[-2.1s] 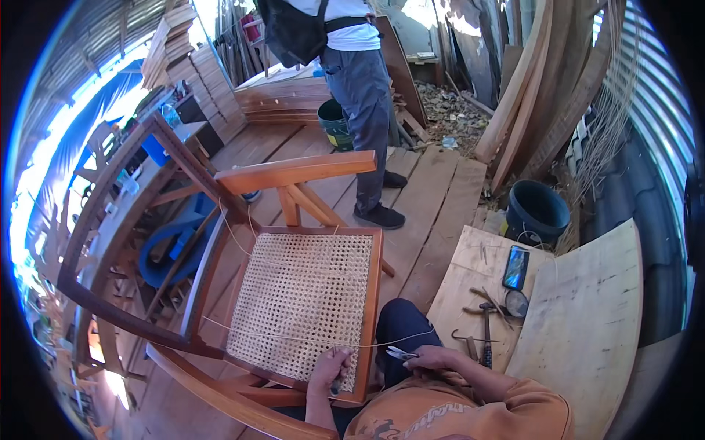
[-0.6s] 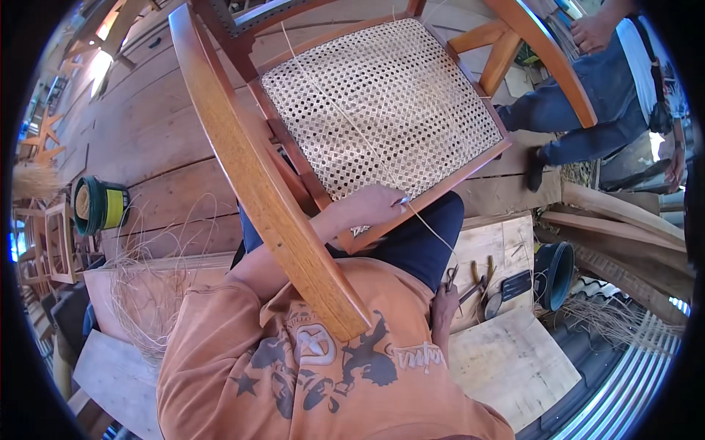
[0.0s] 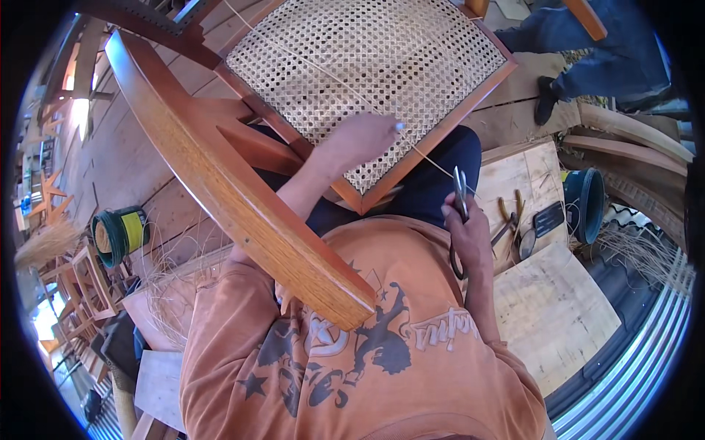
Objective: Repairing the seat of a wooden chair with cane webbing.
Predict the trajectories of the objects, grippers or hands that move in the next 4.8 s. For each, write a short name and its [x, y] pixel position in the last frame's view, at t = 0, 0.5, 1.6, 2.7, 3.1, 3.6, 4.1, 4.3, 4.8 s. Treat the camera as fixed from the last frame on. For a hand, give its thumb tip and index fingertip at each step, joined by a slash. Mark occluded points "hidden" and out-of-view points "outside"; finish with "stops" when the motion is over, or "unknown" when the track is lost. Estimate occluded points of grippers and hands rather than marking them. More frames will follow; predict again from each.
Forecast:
metal snips with black handles: [460, 203] [446, 176] [508, 225] [486, 226] [486, 230] [493, 229] [488, 230] [490, 227] [491, 235]
small knife with pale handle: [397, 126] [371, 141] [320, 57] [302, 26] [299, 27] [324, 17] [410, 136] [415, 133] [418, 136]
long thin cane strand: [347, 88] [342, 83] [341, 84] [357, 85] [351, 97] [362, 80] [338, 86] [335, 80] [330, 83]
left hand: [395, 132]/[387, 133] [368, 144]/[368, 124] [324, 62]/[298, 52] [303, 35]/[288, 30] [304, 36]/[286, 31] [321, 31]/[305, 18] [410, 148]/[410, 138] [411, 145]/[411, 135] [413, 149]/[412, 141]
right hand: [447, 208]/[448, 202] [434, 178]/[439, 177] [498, 229]/[509, 224] [474, 226]/[498, 227] [475, 228]/[497, 231] [478, 225]/[498, 226] [507, 207]/[526, 206] [506, 209]/[525, 205] [490, 221]/[511, 217]

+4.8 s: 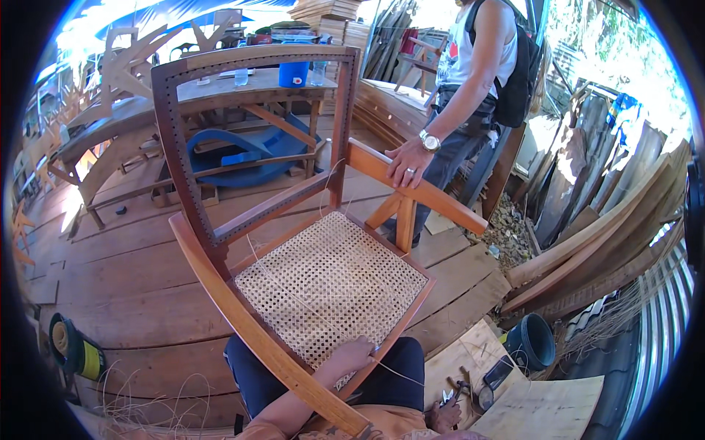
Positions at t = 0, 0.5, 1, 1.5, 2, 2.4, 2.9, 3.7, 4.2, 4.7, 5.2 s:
small knife with pale handle: [372, 351] [368, 354] [376, 355] [386, 396] [386, 399] [389, 397] [388, 400] [384, 402] stops
long thin cane strand: [308, 316] [305, 315] [316, 316] [333, 322] stops
left hand: [370, 360]/[368, 355] [369, 360]/[368, 356] [373, 364]/[369, 359] [394, 404]/[391, 408] [392, 406]/[384, 411] [394, 405]/[379, 411] [393, 408]/[379, 412] [388, 409]/[373, 413] stops
right hand: [443, 393]/[459, 384] [436, 404]/[454, 398] stops

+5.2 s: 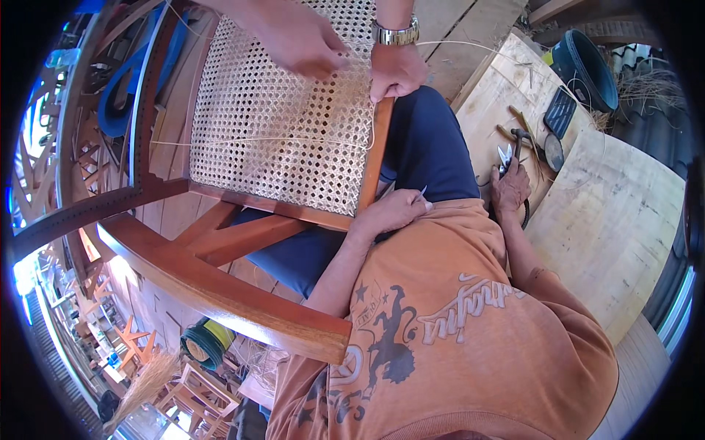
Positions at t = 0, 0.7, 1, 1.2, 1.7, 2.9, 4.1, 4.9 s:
metal snips with black handles: [504, 163] [509, 158] [510, 162] [509, 159] [506, 162] [505, 156] [512, 178] [512, 178]
small knife with pale handle: [420, 195] [380, 148] [384, 150] [385, 146] [377, 147] [376, 134] hidden hidden
long thin cane strand: [314, 140] [293, 136] [280, 139] [283, 136] [280, 144] [273, 145] [279, 158] [279, 156]
left hand: [429, 204]/[417, 215] [379, 155]/[376, 140] [388, 159]/[385, 147] [389, 158]/[381, 152] [385, 153]/[374, 153] [389, 145]/[382, 142] [370, 175]/[360, 155] [366, 160]/[348, 138]
right hand: [494, 169]/[513, 158] [498, 166]/[514, 155] [499, 166]/[517, 154] [499, 165]/[517, 152] [495, 170]/[516, 153] [496, 161]/[514, 145] [388, 148]/[393, 144] [372, 147]/[380, 137]

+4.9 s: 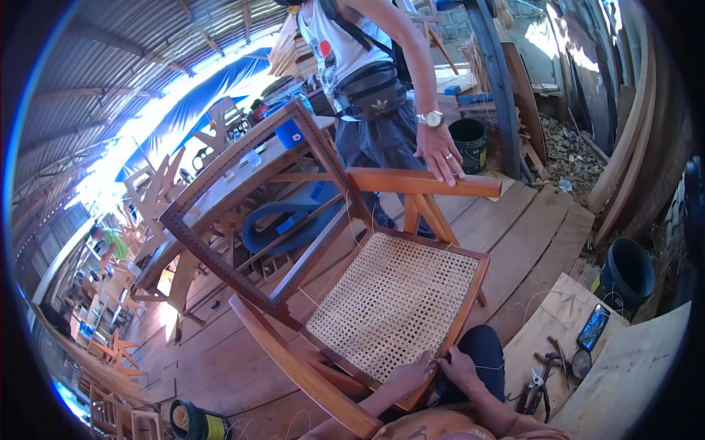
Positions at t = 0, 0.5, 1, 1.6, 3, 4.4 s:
right hand: [439, 361]/[447, 356] [437, 361]/[447, 355] [435, 360]/[443, 355] [439, 360]/[447, 354] [445, 360]/[450, 354] [442, 333]/[441, 319]

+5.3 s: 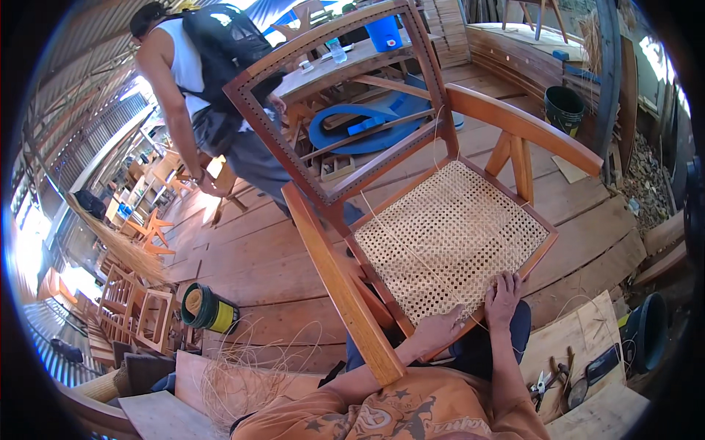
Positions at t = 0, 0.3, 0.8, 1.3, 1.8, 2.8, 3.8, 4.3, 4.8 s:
metal snips with black handles: [539, 389] [539, 389] [539, 389] hidden hidden hidden [538, 392] [517, 369] [489, 340]
small knife with pale handle: [463, 320] [463, 318] [462, 322] hidden hidden hidden [489, 331] [484, 344] [492, 349]
long thin cane strand: [413, 275] [413, 269] [414, 274] [410, 251] [408, 250] [421, 265] [448, 287] [442, 277] [442, 275]
left hand: [461, 325]/[459, 303] [462, 325]/[461, 304] [459, 322]/[460, 307] [436, 304]/[433, 302] [437, 301]/[433, 301] [429, 297]/[427, 300] [484, 333]/[487, 325] [520, 356]/[521, 353] [523, 363]/[526, 361]
right hand: [493, 289]/[499, 277] [493, 296]/[497, 287] [478, 325]/[482, 324] [404, 241]/[408, 238] [391, 222]/[391, 221] [482, 278]/[478, 279] [529, 394]/[546, 395] [495, 377]/[500, 382] [495, 351]/[501, 357]

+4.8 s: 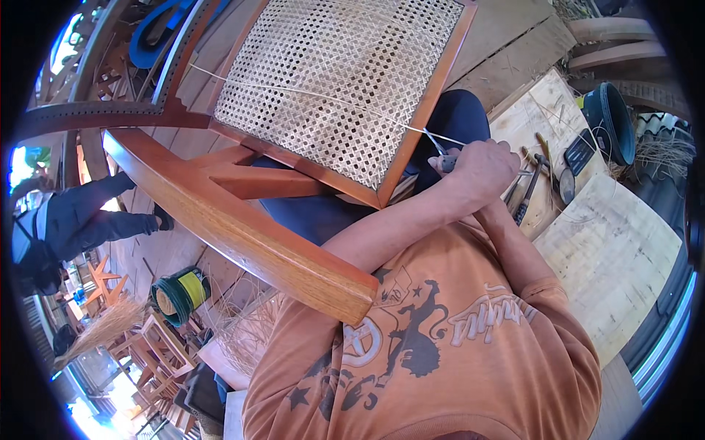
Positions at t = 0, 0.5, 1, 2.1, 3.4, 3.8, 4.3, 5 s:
metal snips with black handles: [441, 151] [448, 150] [513, 189] [512, 194] stops
small knife with pale handle: [452, 163] [455, 159] [476, 136] [418, 157] [398, 170] [414, 178] [421, 186] [423, 189]
long thin cane strand: [336, 100] [323, 94] [296, 102] stops
short cane offcut: hidden hidden [456, 195] [436, 164] [426, 150] [446, 139] [449, 135] [449, 133]
left hand: [500, 171]/[502, 166] [496, 173]/[497, 171] [480, 136]/[479, 138] [420, 167]/[413, 178] [413, 172]/[412, 187] [424, 188]/[414, 196] [429, 196]/[416, 200] [432, 197]/[419, 199]
right hand: [455, 162]/[465, 165] [451, 170]/[461, 168] [505, 179]/[518, 175] [442, 162]/[441, 156] [434, 154]/[433, 154] [453, 148]/[448, 150] [454, 143]/[450, 145] [457, 142]/[452, 144]

